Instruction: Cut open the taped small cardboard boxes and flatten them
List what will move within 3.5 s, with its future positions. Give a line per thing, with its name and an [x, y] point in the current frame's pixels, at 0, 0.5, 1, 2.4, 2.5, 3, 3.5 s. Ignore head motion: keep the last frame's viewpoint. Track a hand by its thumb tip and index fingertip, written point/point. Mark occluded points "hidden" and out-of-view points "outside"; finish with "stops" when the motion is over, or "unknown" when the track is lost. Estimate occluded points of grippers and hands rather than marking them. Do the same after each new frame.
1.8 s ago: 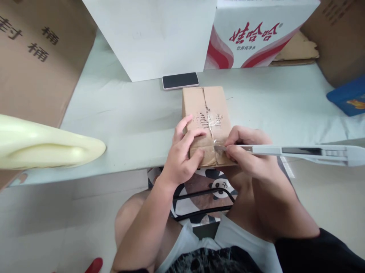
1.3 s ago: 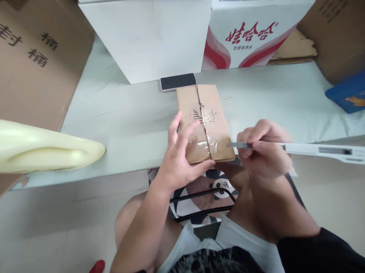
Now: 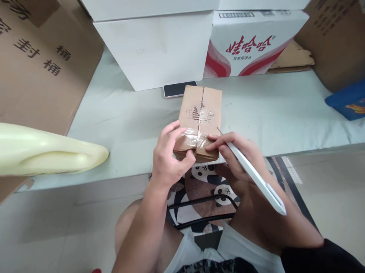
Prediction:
white utility knife: [252, 171] [260, 175] [313, 156] [318, 169] [321, 171] [309, 195] [300, 172]
small taped cardboard box: [200, 123] [205, 122] [195, 152] [218, 186] [218, 188] [206, 188] [203, 177]
left hand: [189, 149]/[187, 130] [182, 143]/[180, 135] [151, 125]/[151, 132] [165, 135]/[159, 143] [165, 135]/[158, 142] [159, 137]/[156, 137] [160, 135]/[158, 141]
right hand: [215, 146]/[213, 150] [220, 148]/[215, 149] [270, 132]/[276, 126] [323, 198]/[260, 156] [326, 199]/[262, 156] [288, 214]/[244, 166] [249, 154]/[263, 142]

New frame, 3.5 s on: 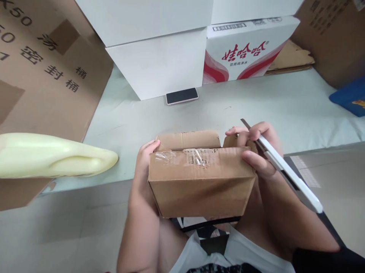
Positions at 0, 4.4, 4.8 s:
white utility knife: [285, 168] [289, 115] [190, 149]
small taped cardboard box: [201, 176] [281, 51] [281, 51]
left hand: [162, 140]/[161, 145] [181, 141]/[178, 146] [191, 144]/[190, 144]
right hand: [240, 154]/[253, 142] [266, 111]/[267, 109] [191, 139]/[186, 131]

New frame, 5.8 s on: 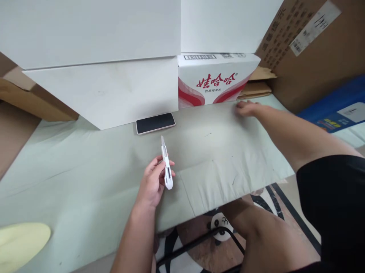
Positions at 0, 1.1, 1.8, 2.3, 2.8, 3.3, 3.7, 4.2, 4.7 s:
white utility knife: [167, 163] outside outside outside [220, 230] [217, 242] [224, 195] [227, 195] [211, 182]
small cardboard box with torn strip: hidden outside [129, 248] [126, 265] [133, 205] [139, 212] [150, 201] [168, 199] [146, 176]
left hand: [169, 162]/[166, 158] outside/[20, 251] unknown

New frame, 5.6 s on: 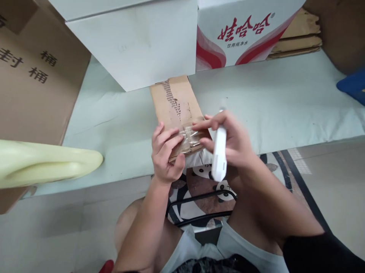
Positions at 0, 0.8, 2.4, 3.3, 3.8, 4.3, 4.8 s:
white utility knife: [220, 150] [250, 135] [245, 139] [283, 131] [244, 147] [264, 128] [267, 120]
small cardboard box with torn strip: [180, 115] [177, 119] [177, 119] [183, 158] [186, 167] [192, 166] [194, 171]
left hand: [179, 155]/[182, 137] [194, 157]/[187, 142] [192, 159]/[178, 137] [123, 127]/[135, 133] [140, 130]/[149, 137] unknown
right hand: [198, 142]/[209, 132] [200, 128]/[204, 135] [197, 142]/[203, 148] [241, 119]/[248, 110] [227, 150]/[208, 143] [235, 109]/[244, 108] [244, 101]/[249, 105]

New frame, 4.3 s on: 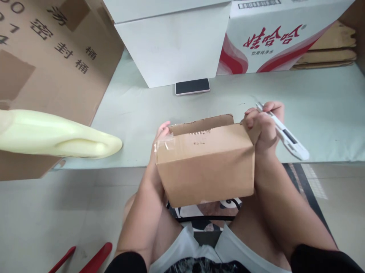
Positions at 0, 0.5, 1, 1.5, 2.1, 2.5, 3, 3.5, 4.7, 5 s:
white utility knife: [283, 133] [287, 127] [289, 126] [288, 120] [241, 128] [277, 127] [200, 149] [200, 156] [267, 125] [330, 162]
small cardboard box with torn strip: [205, 161] [208, 164] [208, 163] [192, 153] [186, 132] [185, 127] [188, 118] [185, 117] [196, 134] [212, 152]
right hand: [256, 112]/[265, 112] [266, 106]/[270, 111] [267, 105]/[271, 110] [268, 102]/[276, 105] [222, 126]/[236, 114] [260, 110]/[278, 112] [194, 152]/[202, 145] [195, 154]/[204, 147] [243, 118]/[260, 118] [279, 142]/[280, 150]

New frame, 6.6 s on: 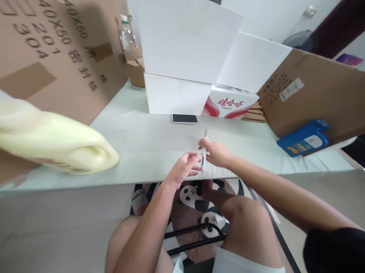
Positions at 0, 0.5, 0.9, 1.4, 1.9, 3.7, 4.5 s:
white utility knife: [204, 152] [149, 146] [156, 146] [153, 144] [138, 143] hidden [204, 147]
small brown cardboard box: [136, 71] [136, 71] [136, 71] [136, 71] [136, 71] [203, 148] [199, 157]
left hand: [200, 155]/[197, 157] [157, 149]/[158, 152] [156, 146]/[162, 145] [155, 141]/[154, 140] [142, 138]/[140, 143] unknown
right hand: [207, 156]/[198, 146] [175, 160]/[171, 151] [175, 161]/[172, 154] [176, 161]/[173, 156] [128, 107]/[122, 93] [222, 162]/[218, 157] [213, 150]/[203, 138]

